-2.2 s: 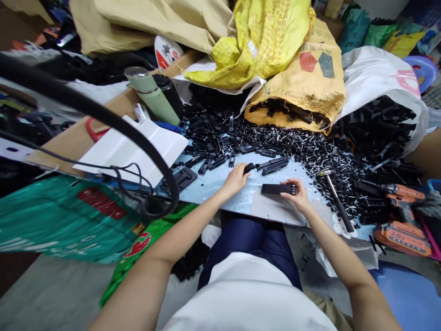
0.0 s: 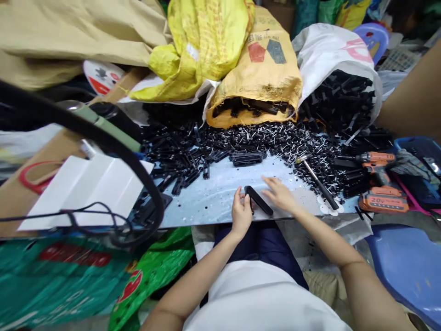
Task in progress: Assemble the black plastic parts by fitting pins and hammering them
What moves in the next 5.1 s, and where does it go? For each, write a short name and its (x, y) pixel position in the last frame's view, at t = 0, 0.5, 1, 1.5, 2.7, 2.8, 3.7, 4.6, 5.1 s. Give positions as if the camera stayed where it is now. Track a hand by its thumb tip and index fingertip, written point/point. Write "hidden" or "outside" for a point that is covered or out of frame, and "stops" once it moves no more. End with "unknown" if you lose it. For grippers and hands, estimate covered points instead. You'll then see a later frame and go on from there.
black plastic base plate: (259, 200) (250, 203) (248, 205) (246, 204) (241, 204) (241, 204) (241, 201) (241, 197) (241, 203)
long black plastic arm: hidden hidden hidden (344, 127) (268, 211) (268, 209) (268, 206) (265, 204) (264, 203)
left hand: (245, 196)/(241, 185) (246, 204)/(260, 197) (245, 205)/(255, 197) (261, 203)/(262, 191) (268, 220)/(262, 199) (266, 217)/(260, 199) (264, 214)/(260, 197) (285, 194)/(281, 179) (265, 211)/(258, 198)

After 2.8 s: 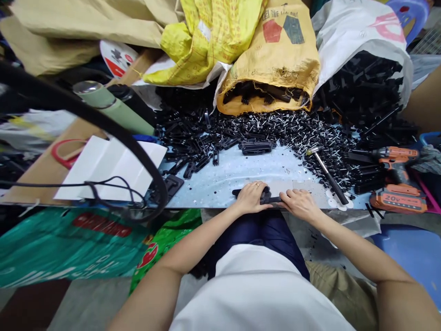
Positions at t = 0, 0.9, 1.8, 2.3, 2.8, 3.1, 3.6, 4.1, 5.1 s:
black plastic base plate: (248, 193) (248, 190) (249, 187) (248, 192) (267, 186) (267, 186) (267, 186) (261, 189) (270, 189)
long black plastic arm: (275, 200) (275, 196) (273, 194) (272, 193) (281, 194) (292, 196) (292, 196) (292, 196) (286, 195)
left hand: (272, 208)/(268, 189) (270, 204)/(267, 188) (293, 186)/(289, 170) (271, 201)/(266, 189) (290, 165)/(293, 161) (296, 158)/(299, 160) (246, 181)/(243, 183) (250, 184)/(247, 185) (273, 196)/(272, 185)
right hand: (278, 203)/(281, 198) (277, 197)/(283, 193) (279, 190)/(278, 190) (276, 195)/(279, 192) (284, 198)/(291, 194) (299, 177)/(299, 174) (311, 141)/(312, 137) (312, 150)/(309, 149) (285, 197)/(287, 188)

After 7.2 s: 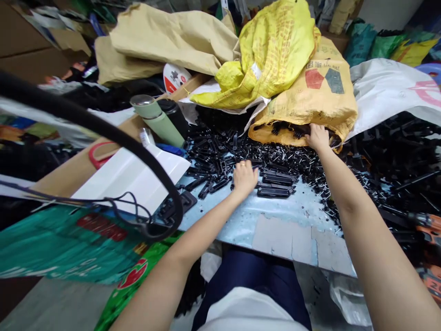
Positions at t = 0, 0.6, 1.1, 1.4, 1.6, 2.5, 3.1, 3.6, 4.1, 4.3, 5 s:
black plastic base plate: (305, 130) (295, 219) (290, 233) (292, 239) (291, 241) (281, 233) (276, 247) (270, 237) (289, 240) stops
short black plastic link: hidden hidden (278, 221) (282, 231) (280, 234) (271, 250) hidden hidden (276, 252) stops
long black plastic arm: hidden hidden hidden hidden hidden (367, 170) (344, 293) (323, 285) (323, 276) (315, 277) (326, 285)
left hand: (259, 169)/(251, 165) (248, 208)/(256, 205) (277, 222)/(281, 210) (280, 226)/(285, 215) (280, 227)/(286, 215) (272, 233)/(281, 226) (297, 231)/(297, 221) (289, 255)/(284, 232) (307, 217)/(307, 207) (314, 191)/(318, 190) (286, 203)/(290, 203)
right hand: (306, 136)/(310, 128) (296, 221)/(293, 208) (289, 225)/(282, 206) (288, 236)/(286, 212) (284, 239)/(286, 213) (355, 168)/(355, 165) (304, 260)/(298, 246) (297, 253)/(300, 246) (304, 251)/(309, 244) (307, 254)/(309, 247) (346, 189)/(343, 186)

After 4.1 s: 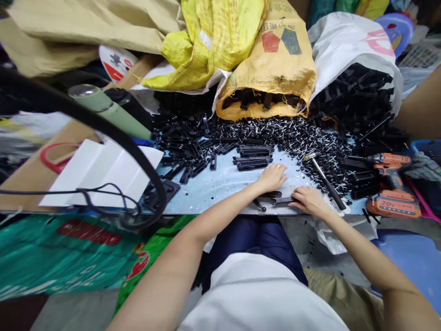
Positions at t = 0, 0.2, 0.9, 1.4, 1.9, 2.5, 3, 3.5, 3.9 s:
black plastic base plate: (270, 194) (270, 194) (270, 194) (270, 194) (266, 195) (269, 199) (274, 198) (271, 205) (275, 237)
long black plastic arm: (285, 200) (280, 204) (287, 206) (287, 206) (287, 206) (287, 206) (287, 206) (287, 210) (311, 254)
left hand: (285, 178)/(286, 170) (290, 155)/(294, 154) (265, 170)/(269, 169) (244, 187)/(245, 187) (245, 189)/(248, 193) (256, 196)/(262, 191) (266, 204)/(269, 194) (273, 210)/(273, 199) (263, 226)/(258, 229)
right hand: (287, 205)/(291, 200) (289, 207)/(292, 202) (318, 148)/(316, 146) (287, 156)/(286, 157) (284, 191)/(281, 192) (286, 202)/(279, 199) (286, 199)/(279, 196) (278, 213)/(275, 200) (287, 246)/(292, 231)

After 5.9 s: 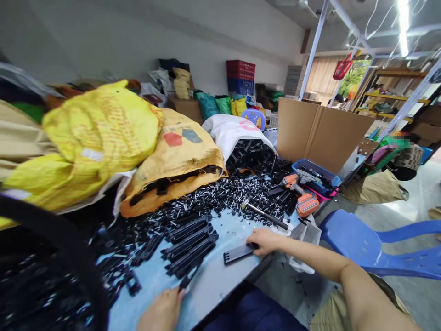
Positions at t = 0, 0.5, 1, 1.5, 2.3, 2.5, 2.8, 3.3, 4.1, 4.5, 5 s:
black plastic base plate: (239, 253) (237, 251) (235, 249) (226, 264) (232, 255) (227, 250) (223, 252) (226, 264) (214, 273) (212, 274) (204, 276)
short black plastic link: (187, 279) (202, 274) (204, 275) (193, 273) (215, 257) (217, 258) hidden hidden hidden hidden hidden
long black plastic arm: hidden hidden hidden hidden hidden hidden hidden hidden (227, 165) (246, 181) (240, 260)
left hand: (177, 289)/(177, 296) (197, 280)/(202, 275) (207, 272)/(206, 263) (196, 275)/(193, 264) (216, 261)/(215, 250) (218, 263)/(218, 251) (211, 259)/(212, 245) (220, 267)/(226, 250) (214, 272)/(221, 257) (221, 269)/(221, 254) (226, 260)/(227, 265)
right hand: (252, 255)/(244, 246) (230, 265)/(226, 251) (224, 251)/(220, 241) (223, 276)/(211, 269) (222, 250)/(211, 244) (225, 259)/(212, 248) (221, 260)/(210, 244) (231, 190)/(230, 186) (231, 170)/(225, 167) (254, 190)/(251, 190) (241, 266)/(239, 262)

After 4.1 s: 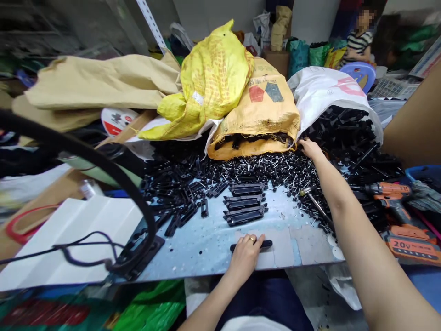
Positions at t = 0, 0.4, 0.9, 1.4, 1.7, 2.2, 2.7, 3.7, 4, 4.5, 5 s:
black plastic base plate: (254, 246) (252, 246) (245, 254) (245, 247) (244, 249) (243, 249) (264, 246) (264, 245) (264, 244) (274, 245) (271, 280)
long black plastic arm: (301, 143) (320, 174) (282, 268) (276, 258) (274, 260) (275, 255) (285, 258) (285, 258) (285, 258) (287, 255) (287, 290)
left hand: (254, 246)/(264, 237) (260, 250)/(265, 235) (269, 258)/(268, 260) (276, 270)/(267, 241) (273, 274)/(264, 244) (273, 266)/(265, 247) (276, 190)/(278, 192) (241, 246)/(247, 238) (242, 249)/(249, 237) (270, 262)/(275, 243) (269, 281)/(261, 271)
right hand: (303, 151)/(298, 145) (325, 189)/(321, 186) (281, 277)/(280, 263) (279, 264)/(284, 256) (278, 266)/(284, 257) (279, 258)/(285, 250) (293, 237)/(293, 232) (282, 237)/(282, 236) (280, 245)/(280, 249) (285, 258)/(277, 242) (293, 297)/(300, 281)

